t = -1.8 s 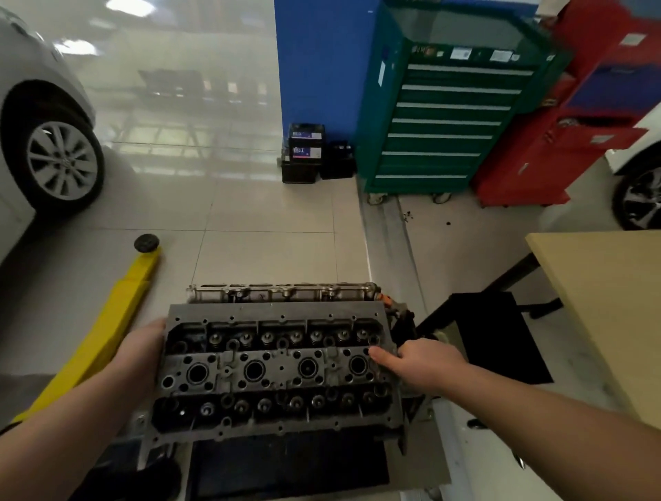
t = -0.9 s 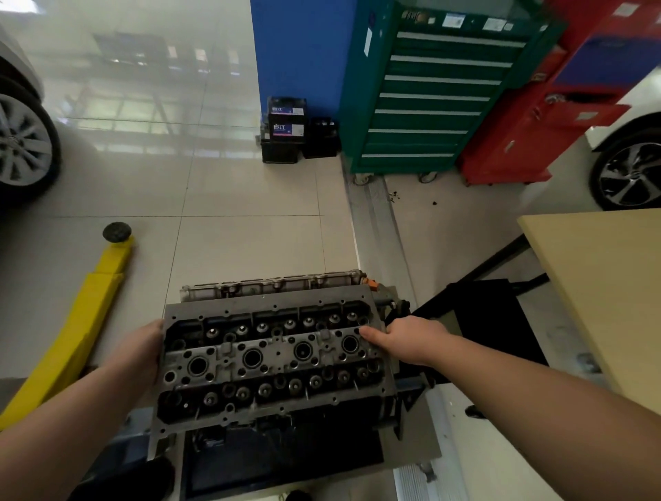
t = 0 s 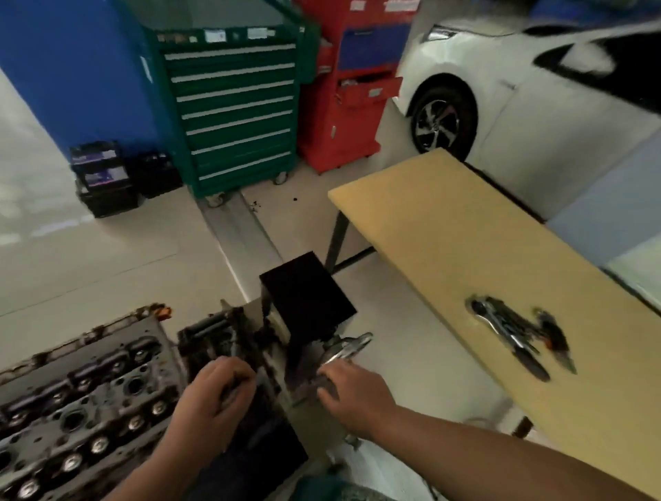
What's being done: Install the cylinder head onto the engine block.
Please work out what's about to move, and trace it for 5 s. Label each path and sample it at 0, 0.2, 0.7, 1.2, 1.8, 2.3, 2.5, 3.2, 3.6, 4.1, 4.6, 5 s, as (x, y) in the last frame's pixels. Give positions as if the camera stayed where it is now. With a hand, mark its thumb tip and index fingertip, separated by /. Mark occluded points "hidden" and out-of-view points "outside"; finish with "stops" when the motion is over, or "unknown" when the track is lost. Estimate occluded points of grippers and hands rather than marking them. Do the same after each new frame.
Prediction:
long dark head bolt: hidden hidden hidden hidden hidden hidden (542, 307) (414, 363) (172, 449) outside outside outside
long dark head bolt: hidden hidden hidden hidden hidden hidden hidden (420, 392) (329, 400) (226, 413) (174, 403) (157, 367)
left hand: (253, 383)/(256, 380) (365, 366)/(372, 358) (407, 330)/(417, 331) (418, 338)/(431, 339) (406, 342)/(408, 344) (376, 354)/(385, 353) (377, 355)/(383, 356) (388, 352)/(388, 339) (174, 446)/(167, 437) outside outside outside
right hand: (318, 385)/(318, 371) (434, 368)/(428, 363) (545, 322)/(541, 321) (521, 323)/(532, 328) (534, 324)/(537, 326) (534, 322)/(533, 323) (541, 316)/(542, 321) (402, 379)/(392, 375) (315, 417)/(301, 410) (215, 438)/(217, 404) (158, 426)/(178, 380) (160, 383)/(159, 351)

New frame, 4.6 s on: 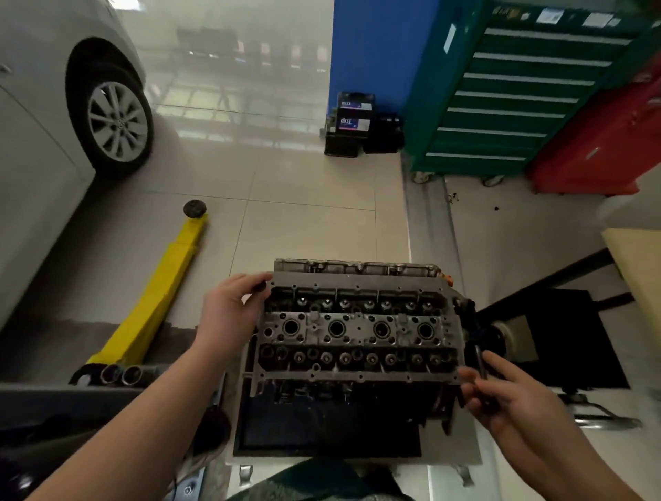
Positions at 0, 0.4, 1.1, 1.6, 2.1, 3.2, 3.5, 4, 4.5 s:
long dark head bolt: (255, 292) (263, 299) (258, 299) (261, 299) (264, 307) hidden hidden hidden hidden
long dark head bolt: (483, 374) (471, 332) (454, 304) (451, 304) (451, 302) hidden hidden hidden hidden
left hand: (265, 293)/(270, 273) (270, 299)/(276, 284) (251, 291)/(247, 277) (258, 296)/(257, 279) (270, 304)/(270, 286) (280, 305)/(286, 324) (278, 306)/(282, 314) (276, 307)/(279, 306) (280, 307)/(283, 307)
right hand: (475, 387)/(479, 352) (479, 350)/(469, 318) (467, 300)/(450, 298) (466, 298)/(450, 296) (461, 298)/(447, 292) (437, 300)/(442, 300) (435, 300)/(433, 314) (434, 301)/(439, 325) (434, 306)/(442, 325)

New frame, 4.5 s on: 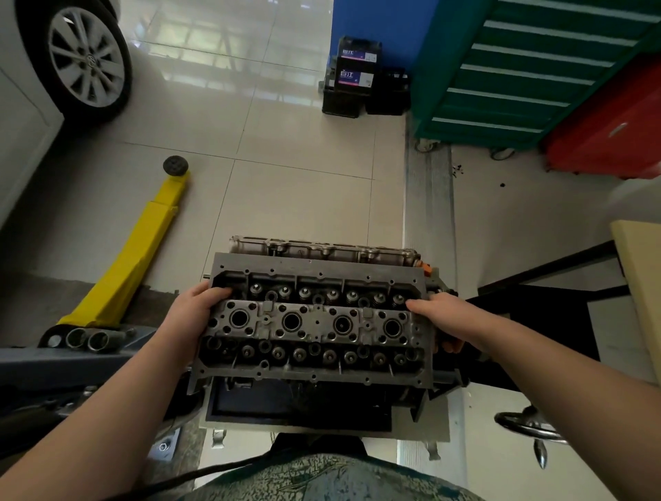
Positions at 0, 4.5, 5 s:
grey metal cylinder head: (317, 323) hidden (384, 323)

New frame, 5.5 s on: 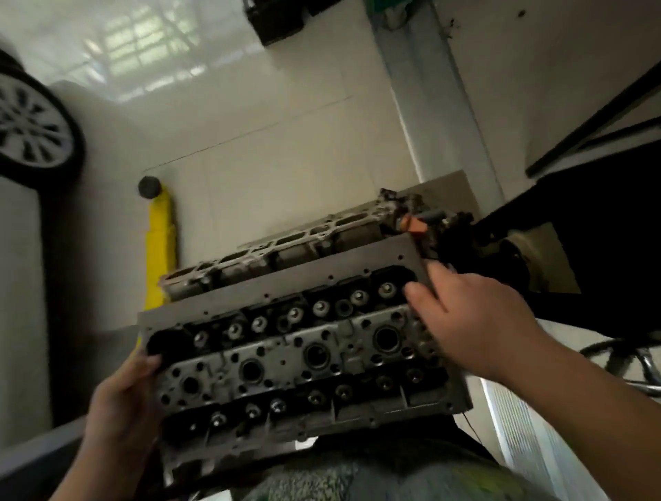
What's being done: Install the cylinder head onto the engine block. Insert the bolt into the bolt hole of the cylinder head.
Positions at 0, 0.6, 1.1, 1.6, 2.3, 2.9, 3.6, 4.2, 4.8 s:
grey metal cylinder head: (286, 364) (307, 343) (326, 325) (327, 319) (327, 323) (322, 325) (298, 320) stops
left hand: (164, 362)/(184, 328) (163, 359)/(205, 352) (190, 429)/(200, 419) (188, 424)/(191, 401) (181, 430)/(195, 397) (172, 429)/(183, 400) (125, 427)/(109, 413) outside outside
right hand: (411, 281)/(420, 291) (132, 359)/(139, 349) (139, 367)/(135, 327) (143, 353)/(131, 323) (164, 359)/(160, 341) (137, 366)/(167, 347) (115, 423)/(157, 388) outside outside

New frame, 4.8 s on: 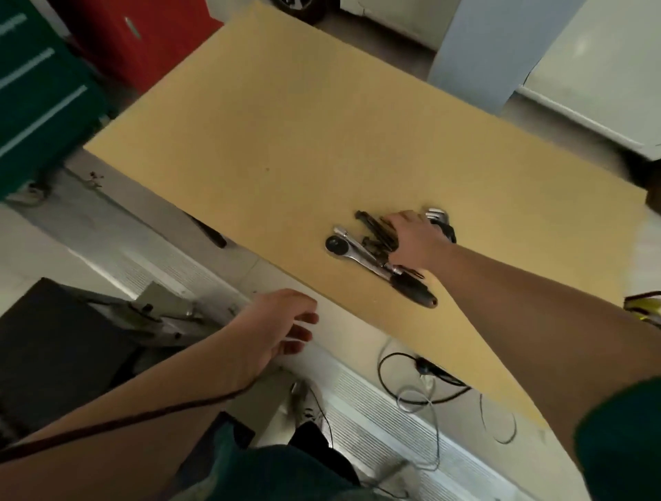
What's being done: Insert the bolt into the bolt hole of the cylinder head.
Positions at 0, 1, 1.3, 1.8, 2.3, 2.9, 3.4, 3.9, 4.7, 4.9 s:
bunch of long dark bolts: (382, 238) (379, 222) (391, 215) (291, 244) outside hidden hidden hidden hidden hidden
left hand: (311, 305)/(315, 308) (351, 273)/(354, 276) (347, 273)/(351, 276) (297, 199)/(329, 213) (11, 338)/(50, 302) outside outside outside outside outside
right hand: (389, 261)/(386, 220) (389, 238)/(386, 235) (398, 222)/(396, 221) (285, 234)/(282, 245) (0, 384)/(12, 322) unknown

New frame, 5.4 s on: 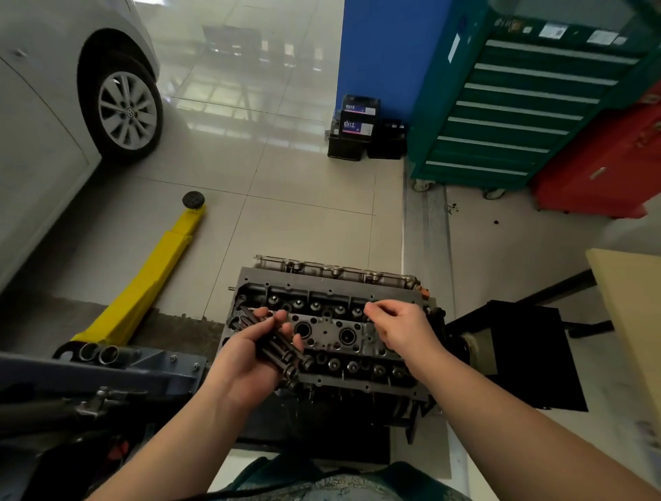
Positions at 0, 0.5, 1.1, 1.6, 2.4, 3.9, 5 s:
bunch of long dark bolts: (271, 346) (258, 342) (262, 338) (266, 332) (247, 352) (251, 354) (233, 351)
left hand: (279, 321)/(271, 308) (263, 319)/(259, 305) (268, 318)/(267, 304) (270, 315)/(271, 300) (252, 336)/(251, 316) (260, 337)/(263, 314) (237, 330)/(246, 313)
right hand: (368, 302)/(363, 309) (367, 306)/(372, 309) (323, 299)/(333, 306) (295, 339)/(295, 331) (330, 289)/(326, 285) (327, 299)/(338, 307) (294, 291)/(284, 279)

